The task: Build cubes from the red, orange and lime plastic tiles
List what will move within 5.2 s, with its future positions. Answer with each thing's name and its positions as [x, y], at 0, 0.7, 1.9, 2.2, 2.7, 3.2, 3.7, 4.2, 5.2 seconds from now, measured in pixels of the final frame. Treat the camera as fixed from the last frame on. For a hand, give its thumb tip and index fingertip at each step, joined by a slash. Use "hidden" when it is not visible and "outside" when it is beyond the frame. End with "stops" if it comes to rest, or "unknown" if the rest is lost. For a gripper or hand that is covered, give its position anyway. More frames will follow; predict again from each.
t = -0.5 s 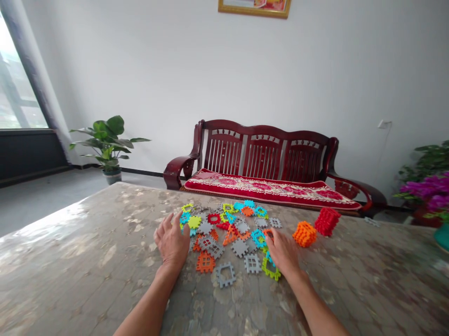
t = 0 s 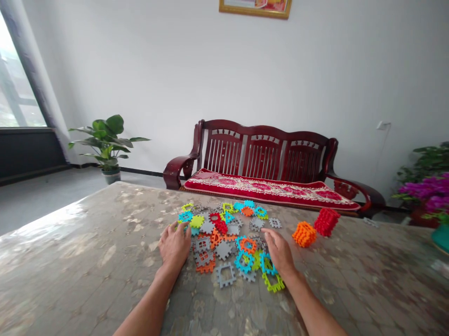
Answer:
orange tile cube: [304, 234] [304, 234] [302, 225] [300, 219] stops
pile of mixed plastic tiles: [226, 237] [225, 234] [225, 234] [225, 234] [225, 234] [225, 234] [225, 234] [220, 238] [235, 248]
solid lime tile: [197, 221] [197, 221] [197, 221] [197, 221] [197, 221] [197, 221] [197, 221] [197, 221] [205, 240]
left hand: [187, 228]/[187, 225] [182, 227]/[183, 222] [180, 225]/[180, 220] [180, 224]/[179, 220] [180, 224]/[179, 220] [175, 226]/[173, 217] [175, 211]/[169, 207] [198, 210]/[198, 204] [234, 215]/[233, 209]
right hand: [266, 234]/[259, 231] [288, 237]/[291, 231] [296, 230]/[310, 227] [294, 225]/[307, 221] [293, 222]/[310, 219] [301, 235]/[305, 226] [249, 204]/[251, 196] [239, 210]/[239, 205] [251, 216]/[248, 211]

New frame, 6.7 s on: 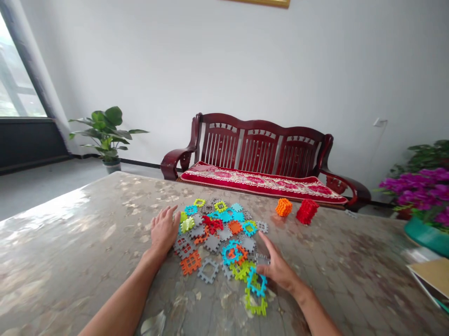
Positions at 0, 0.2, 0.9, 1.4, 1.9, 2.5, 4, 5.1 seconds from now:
pile of mixed plastic tiles: [222, 235] [222, 235] [222, 235] [222, 235] [222, 235] [219, 232] [217, 228] [214, 226]
blue square-frame tile: [257, 282] [256, 280] [251, 263] [254, 244] [238, 229] [238, 229] hidden hidden
lime square-frame tile: [256, 302] [256, 302] [256, 302] [256, 302] [256, 302] [256, 302] [256, 302] [246, 271]
lime window tile: hidden hidden [245, 268] [245, 268] [245, 268] [245, 268] [245, 268] [242, 256]
blue arch-frame tile: [232, 253] [232, 253] [232, 253] [232, 253] [232, 253] [229, 254] [215, 224] [215, 224]
left hand: [178, 212]/[177, 207] [176, 215]/[175, 211] [182, 217]/[182, 213] stops
right hand: [255, 268]/[258, 233] [251, 285]/[254, 240] [252, 254]/[252, 236] [253, 235]/[255, 228] [242, 231]/[242, 226] [228, 282]/[226, 241] [237, 231]/[239, 216] [251, 266]/[238, 250]

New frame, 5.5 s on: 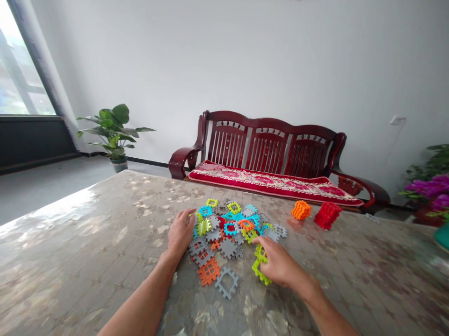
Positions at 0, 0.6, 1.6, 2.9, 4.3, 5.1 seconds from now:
pile of mixed plastic tiles: [232, 230] [232, 230] [229, 229] [233, 224] stops
lime square-frame tile: [262, 272] [257, 233] [268, 252] stops
lime window tile: [261, 254] [248, 231] [252, 236] [252, 236] hidden hidden
orange window tile: [209, 272] [209, 272] [214, 266] [218, 247] [204, 243] [201, 242]
left hand: [193, 215]/[196, 211] [190, 212]/[192, 206] [214, 271]/[219, 240] [216, 248]/[221, 239] [225, 214]/[223, 205] [204, 249]/[201, 237]
right hand: [268, 264]/[252, 245] [259, 233]/[253, 221] [233, 262]/[226, 240] [229, 256]/[224, 238] [250, 230]/[252, 218] [243, 238]/[237, 233]

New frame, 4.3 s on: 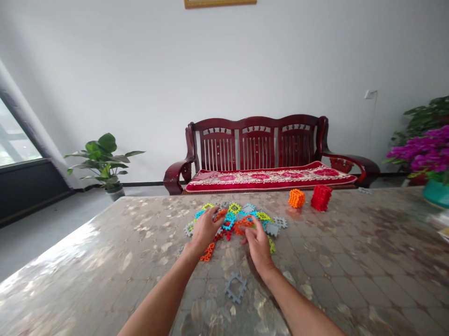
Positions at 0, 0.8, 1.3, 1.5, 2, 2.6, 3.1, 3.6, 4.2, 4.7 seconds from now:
gray square-frame tile: [236, 287] [236, 287] [236, 287] [236, 287] [236, 287] [232, 291] [234, 282] [230, 270] [237, 267] [239, 270]
orange window tile: [208, 251] [205, 251] [209, 246] [213, 232] [220, 234] stops
left hand: [223, 218]/[220, 210] [209, 257]/[205, 246] [209, 254]/[205, 254] [208, 242]/[206, 242] [224, 239]/[222, 234] [225, 281]/[231, 278] [232, 286]/[234, 270] [228, 282]/[229, 263] [225, 233]/[225, 232] [235, 283]/[235, 264]
right hand: [248, 228]/[250, 216] [244, 237]/[237, 234] stops

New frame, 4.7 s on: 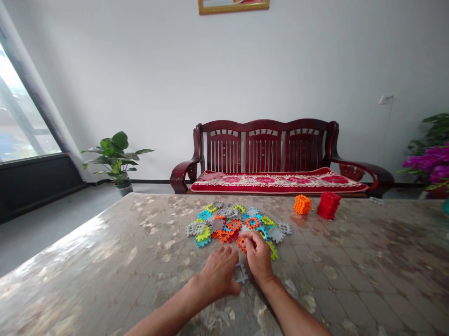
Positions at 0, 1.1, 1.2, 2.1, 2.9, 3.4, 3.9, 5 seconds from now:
pile of mixed plastic tiles: [236, 227] [237, 228] [237, 228] [236, 229] [236, 229] [236, 229] [231, 230] [227, 238]
gray square-frame tile: [240, 273] [237, 255] stops
solid lime tile: [203, 234] [204, 236] [203, 237] [202, 235] [200, 257] stops
left hand: [235, 286]/[236, 267] [204, 228]/[207, 219] [201, 232]/[202, 225] [198, 222]/[201, 223] [197, 228]/[200, 234] [197, 227]/[196, 220] [198, 224]/[203, 223] [204, 227]/[205, 220]
right hand: [248, 239]/[241, 237] [249, 241]/[241, 238] [249, 241]/[241, 239] [248, 241]/[241, 239] [250, 239]/[247, 238] [278, 227]/[279, 220] [254, 215]/[255, 209] [232, 206]/[233, 205]

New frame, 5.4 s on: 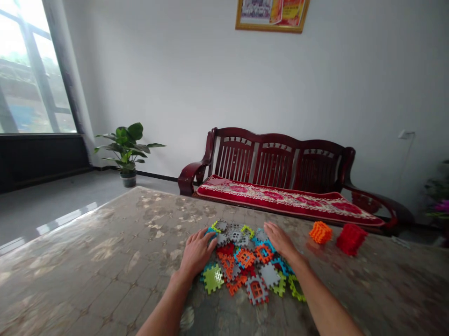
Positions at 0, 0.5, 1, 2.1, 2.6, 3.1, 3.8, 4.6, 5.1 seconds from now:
left hand: [215, 240]/[216, 235] [211, 236]/[214, 232] [202, 232]/[203, 229] [184, 253]/[178, 242] [186, 252]/[179, 245] [186, 252]/[179, 244] [185, 248]/[178, 241] [188, 241]/[186, 233] [189, 241]/[186, 233]
right hand: [266, 228]/[262, 227] [297, 242]/[289, 237] [313, 268]/[313, 258] [316, 268]/[312, 258] [317, 268]/[312, 258] [317, 268]/[312, 259] [309, 272]/[301, 260] [307, 260]/[300, 249] [299, 297]/[295, 277]

